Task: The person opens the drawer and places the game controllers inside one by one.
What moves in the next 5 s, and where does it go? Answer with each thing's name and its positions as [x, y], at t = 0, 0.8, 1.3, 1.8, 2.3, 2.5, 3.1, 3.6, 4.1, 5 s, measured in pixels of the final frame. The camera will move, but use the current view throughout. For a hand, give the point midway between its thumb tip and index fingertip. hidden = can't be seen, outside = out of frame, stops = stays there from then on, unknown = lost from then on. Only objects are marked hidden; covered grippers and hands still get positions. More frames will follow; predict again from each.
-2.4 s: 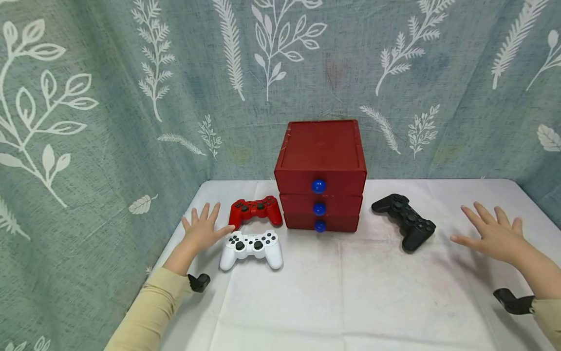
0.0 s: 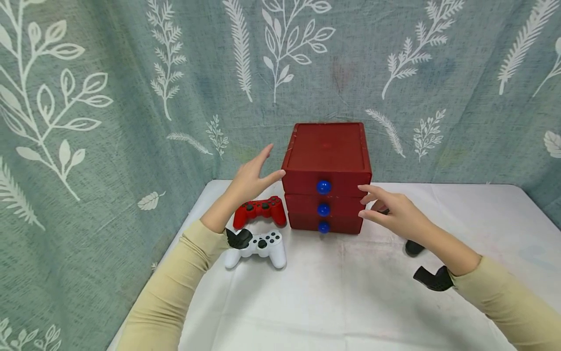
red drawer with blue knob: [326, 183] [326, 183] [326, 183] [325, 183] [325, 183] [325, 183] [324, 188] [323, 197] [323, 205] [322, 223]
left hand: [269, 157] [280, 152] stops
right hand: [348, 202] [324, 193] [313, 191] [310, 187] [311, 188] [310, 189] [310, 197] [310, 206] [309, 216] [309, 234]

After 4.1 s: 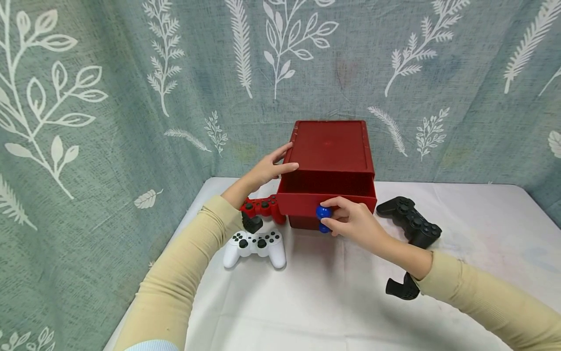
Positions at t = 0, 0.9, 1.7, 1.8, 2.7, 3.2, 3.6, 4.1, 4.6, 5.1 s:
red drawer with blue knob: [325, 205] [324, 223] [323, 231] stops
right hand: [311, 216] [311, 234] [310, 243] [310, 244] [335, 236] [360, 223] [384, 208] [406, 188] [417, 183] [416, 195]

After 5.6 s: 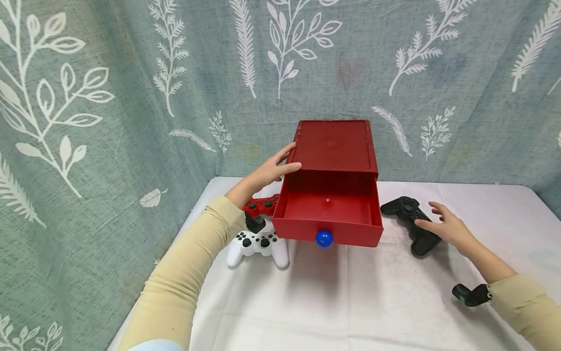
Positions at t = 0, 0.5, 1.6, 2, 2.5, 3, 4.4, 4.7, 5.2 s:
black game controller: [416, 220] [415, 219] [422, 209] [428, 199] [428, 185] [428, 171] [353, 175] [341, 175] [325, 183]
right hand: [411, 210] [405, 217] [413, 209] [419, 200] [423, 188] [425, 172] [350, 174] [339, 175] [324, 183]

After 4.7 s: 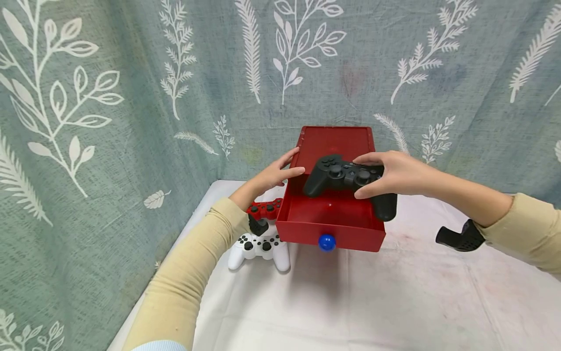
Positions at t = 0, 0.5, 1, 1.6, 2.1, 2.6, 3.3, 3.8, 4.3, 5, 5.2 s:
black game controller: [350, 177] [334, 185] [327, 190] [326, 198] [326, 203] stops
right hand: [343, 179] [328, 187] [321, 191] [317, 198] [318, 205] [323, 208] [328, 199] [326, 204] [319, 226] [316, 253] [313, 253]

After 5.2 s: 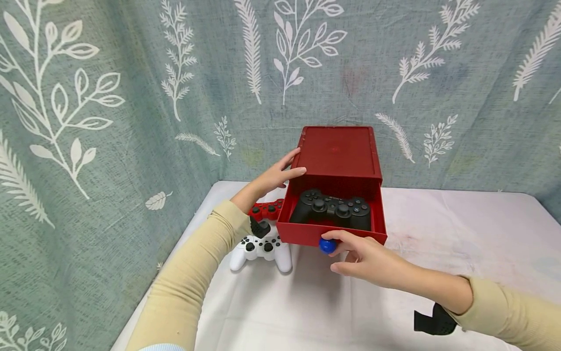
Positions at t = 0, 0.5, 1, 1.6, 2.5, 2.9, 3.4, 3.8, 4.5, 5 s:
red drawer with blue knob: [330, 236] [331, 236] [330, 223] [331, 212] [334, 194] [335, 190] stops
right hand: [315, 254] [314, 247] [315, 234] [316, 220] [318, 200] [319, 195] [320, 193] [322, 193] [327, 209] [323, 214]

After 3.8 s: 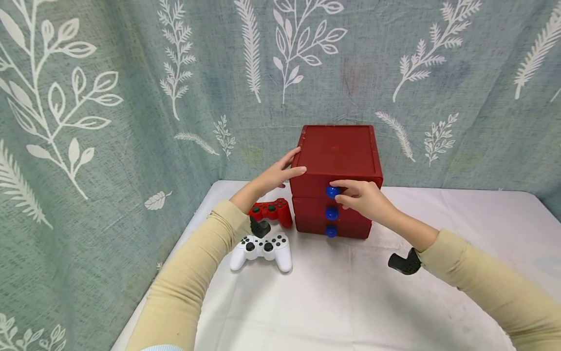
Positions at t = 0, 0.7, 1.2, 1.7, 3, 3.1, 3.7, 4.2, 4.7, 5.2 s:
red drawer with blue knob: [333, 211] [333, 211] [333, 211] [333, 210] [332, 224] [331, 226] [331, 237] [330, 248] stops
right hand: [323, 192] [327, 208] [323, 214] [320, 215] [318, 232] [318, 234] [318, 245] [316, 256] [316, 263] [327, 251]

